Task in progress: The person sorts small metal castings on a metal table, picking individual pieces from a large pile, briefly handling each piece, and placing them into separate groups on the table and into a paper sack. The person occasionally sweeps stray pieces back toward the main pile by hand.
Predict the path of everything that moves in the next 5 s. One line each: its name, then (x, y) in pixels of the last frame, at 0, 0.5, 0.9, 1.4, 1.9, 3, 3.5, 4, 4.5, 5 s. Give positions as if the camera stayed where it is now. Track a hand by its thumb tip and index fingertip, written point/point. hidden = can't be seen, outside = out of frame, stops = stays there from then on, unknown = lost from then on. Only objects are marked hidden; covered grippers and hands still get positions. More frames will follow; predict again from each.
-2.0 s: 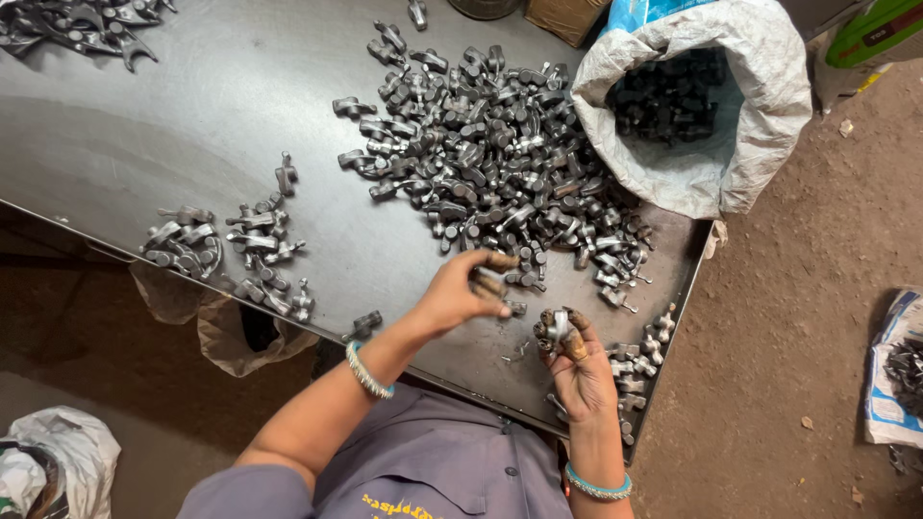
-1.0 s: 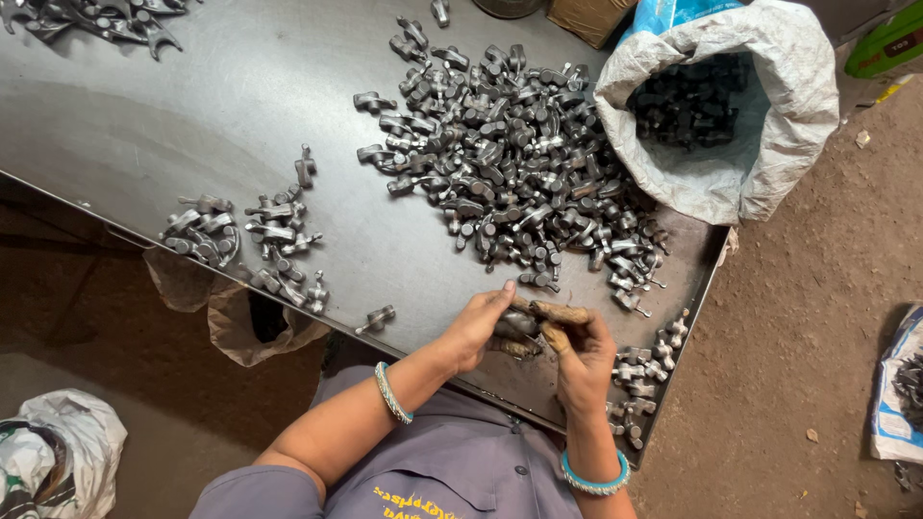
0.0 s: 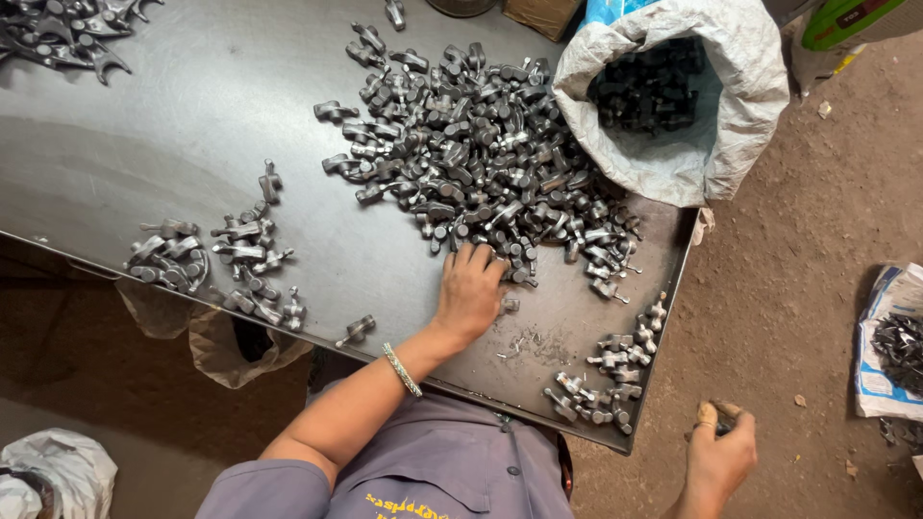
small metal casting: (509, 304) (509, 304) (524, 303) (540, 317) (470, 291) hidden hidden hidden hidden hidden
small metal casting: hidden (468, 279) (329, 323) (321, 323) stops
small metal casting: hidden hidden hidden hidden hidden hidden (545, 331) (522, 334) (521, 337) (435, 293)
left hand: (499, 285)/(504, 267) (461, 286)/(453, 273) (318, 321)/(312, 308) (507, 307)/(505, 276) (476, 255)/(483, 261) (482, 279)/(500, 252) (498, 308)/(498, 279) (504, 329)/(506, 318) (502, 331)/(506, 316) (441, 255)/(456, 261)
right hand: (706, 404)/(721, 408) (516, 327)/(533, 299) (526, 317)/(542, 301) (559, 326)/(554, 313) (507, 278)/(519, 256) (538, 334)/(559, 309) (517, 342)/(545, 320) (520, 350)/(547, 332) (517, 352)/(545, 332) (546, 334)/(588, 303)

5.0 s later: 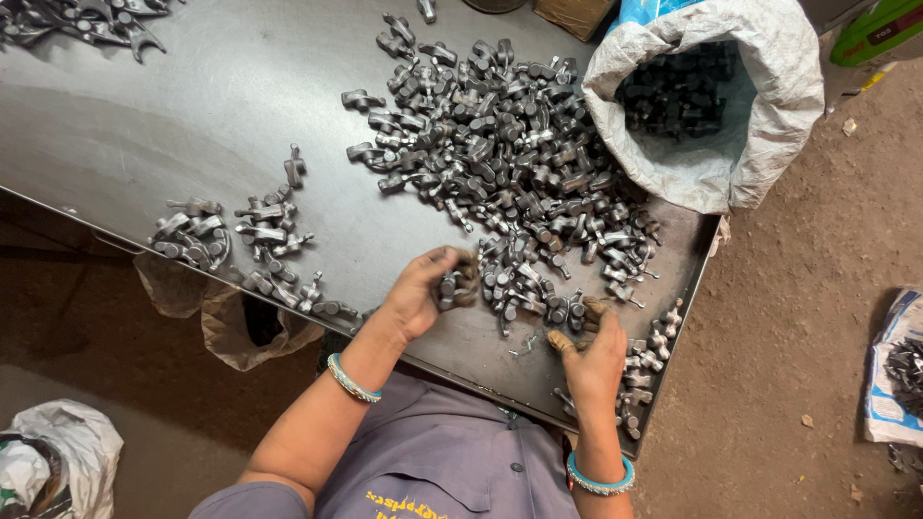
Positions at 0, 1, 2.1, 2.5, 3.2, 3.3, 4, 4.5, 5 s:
handful of metal castings: hidden hidden (486, 338) (488, 326) (498, 344) (492, 342) (473, 311) stops
small metal casting: hidden hidden (567, 312) (563, 326) (532, 339) (512, 331) hidden hidden hidden
small metal casting: hidden hidden hidden hidden hidden hidden (567, 319) (610, 350) hidden
left hand: (456, 249)/(471, 256) (502, 296)/(504, 248) (506, 302)/(508, 311) (517, 342)/(515, 316) (518, 314)/(524, 321) (501, 295)/(515, 314) (485, 284)/(488, 289) (481, 285)/(482, 290) (486, 292)/(486, 292)
right hand: (556, 335)/(600, 307) (555, 348)/(597, 327) (548, 328)/(577, 304) (566, 332)/(581, 304) (546, 345)/(547, 332) (532, 351)/(535, 332) (578, 323)/(581, 306) (620, 364)/(622, 341) (656, 376)/(677, 364)

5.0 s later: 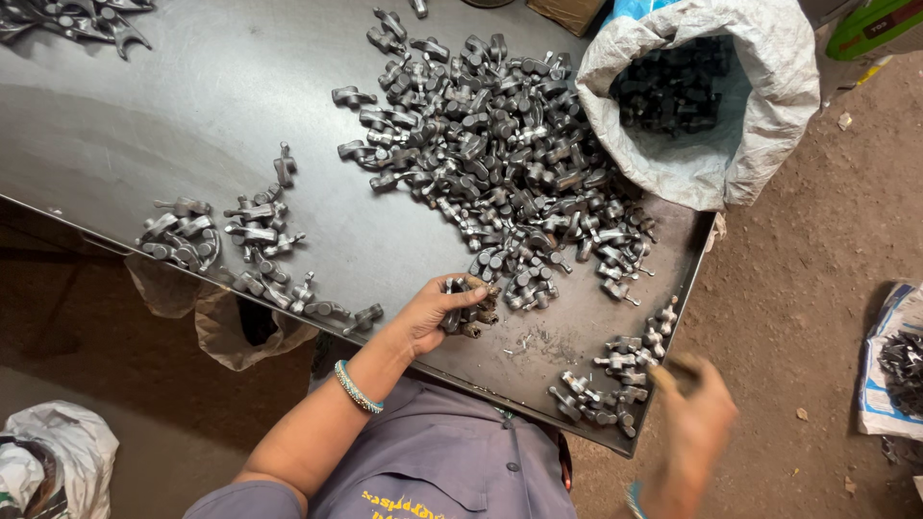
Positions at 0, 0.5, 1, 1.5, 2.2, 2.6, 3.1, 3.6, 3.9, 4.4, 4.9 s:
handful of metal castings: (466, 307) (468, 312) (477, 320) (489, 328) (465, 300) (476, 310) (490, 334) (463, 301) (464, 306) (482, 324) (496, 341)
small metal casting: hidden (545, 322) (560, 334) (507, 317) hidden hidden hidden hidden hidden hidden hidden
small metal casting: hidden hidden hidden hidden (538, 317) (541, 329) (520, 333) hidden hidden hidden hidden
small metal casting: hidden hidden hidden hidden hidden hidden hidden (532, 334) (532, 331) (562, 330) (523, 329)
left hand: (481, 291)/(481, 290) (487, 298)/(487, 297) (499, 306)/(501, 305) (494, 297)/(512, 301) (490, 306)/(491, 281) (502, 321)/(504, 290) (493, 296)/(513, 319) (467, 264)/(489, 271) (468, 269)/(491, 276) (488, 286)/(507, 297) (509, 315)/(529, 310)
right hand: (652, 373)/(673, 361) (543, 334)/(559, 315) (577, 346)/(559, 333) (525, 313)/(534, 299) (539, 331)/(563, 310) (539, 337)/(559, 318) (547, 342)/(545, 318) (528, 348)/(543, 320) (523, 341)/(543, 321) (569, 332)/(558, 328) (549, 317)/(561, 305)

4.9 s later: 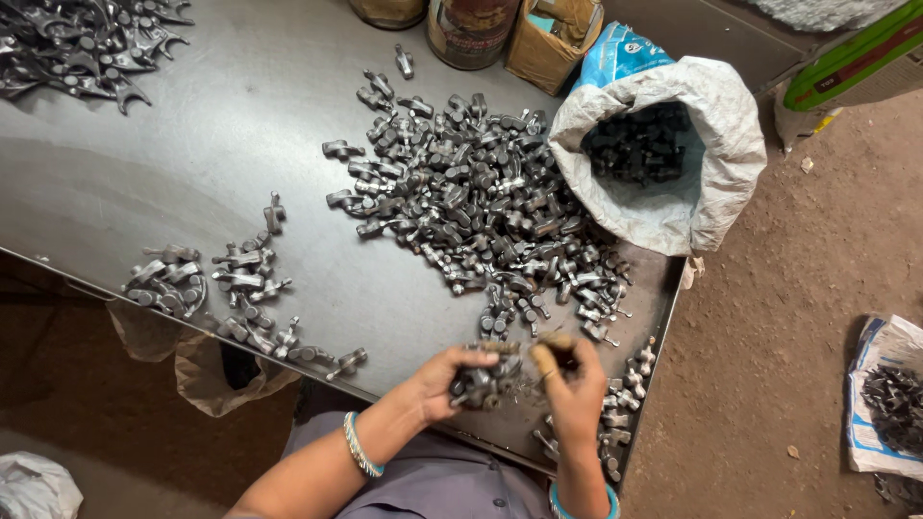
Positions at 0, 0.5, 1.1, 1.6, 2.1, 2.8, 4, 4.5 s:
small metal casting: hidden hidden (497, 361) (512, 374) (474, 329) hidden hidden hidden
small metal casting: hidden hidden hidden hidden hidden (542, 324) (550, 372) (532, 385)
left hand: (494, 355)/(514, 350) (659, 178)/(622, 146) (493, 361)/(488, 349) (503, 352)/(500, 374) (490, 338)/(496, 317) (500, 352)/(485, 284) (480, 338)/(475, 285) (529, 394)/(544, 342)
right hand: (534, 356)/(545, 344) (528, 333)/(555, 318) (510, 374)/(527, 356) (542, 365)/(534, 370) (525, 301)/(520, 273) (538, 341)/(556, 324) (561, 387)/(548, 375) (545, 409)/(521, 387)

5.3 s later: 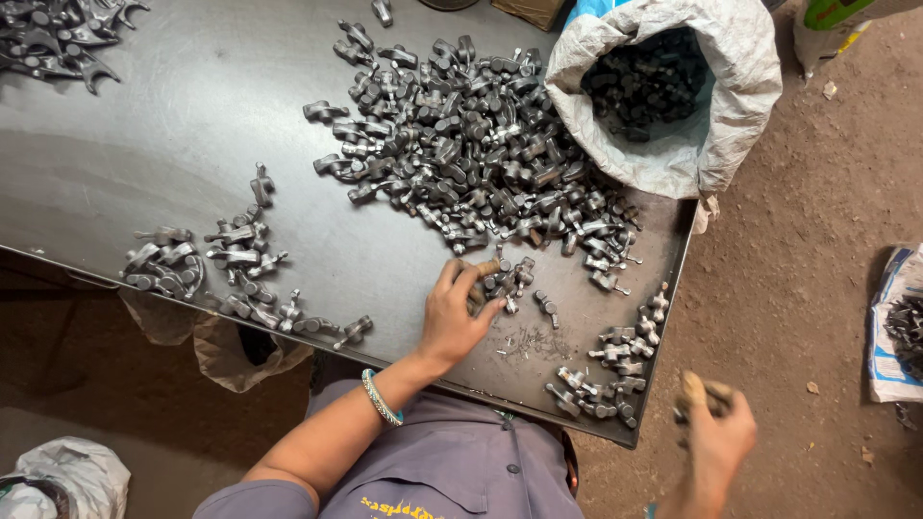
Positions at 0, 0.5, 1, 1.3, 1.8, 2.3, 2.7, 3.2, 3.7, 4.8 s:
small metal casting: (547, 306) (542, 292) (532, 325) (527, 330) (461, 292) hidden hidden hidden hidden hidden
small metal casting: hidden hidden hidden hidden hidden (552, 326) (508, 322) hidden hidden hidden
handful of metal castings: hidden hidden hidden hidden hidden (480, 309) (488, 326) (460, 307) (491, 325) (491, 345)
small metal casting: hidden hidden hidden hidden hidden hidden hidden (535, 296) (512, 324) hidden
left hand: (505, 306)/(494, 272) (485, 302)/(491, 308) (524, 345)/(511, 328) (513, 317)/(519, 330) (491, 301)/(490, 276) (503, 318)/(499, 277) (477, 283)/(496, 296) (474, 291)/(474, 286) (482, 283)/(510, 299) (498, 298)/(516, 323)
right hand: (687, 378)/(700, 385) (534, 301)/(546, 283) (554, 327)/(556, 309) (553, 325)/(547, 315) (536, 296)/(531, 256) (562, 336)/(567, 315) (527, 310)/(525, 297) (536, 305)/(558, 281) (533, 329)/(532, 299) (541, 315)/(547, 296)

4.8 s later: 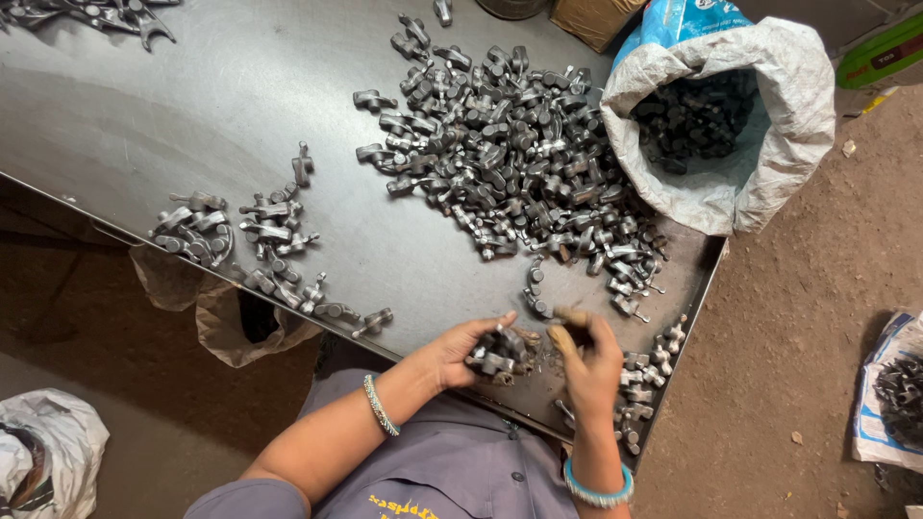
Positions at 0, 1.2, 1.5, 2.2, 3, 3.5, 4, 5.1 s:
small metal casting: hidden (532, 279) (538, 277) (554, 327) (488, 317) hidden hidden hidden
small metal casting: hidden hidden hidden hidden (563, 282) (554, 324) hidden hidden
left hand: (512, 308)/(526, 334) (495, 175)/(497, 137) (405, 202)/(404, 124) (465, 289)/(447, 222) (492, 286)/(503, 301) (519, 306)/(524, 310) (471, 292)/(471, 275) (477, 311)/(479, 274)
right hand: (553, 330)/(561, 312) (568, 273)/(586, 254) (524, 292)/(549, 271) (575, 337)/(557, 321) (554, 293)/(566, 267) (569, 329)/(557, 309) (512, 280)/(525, 267) (673, 378)/(695, 377)

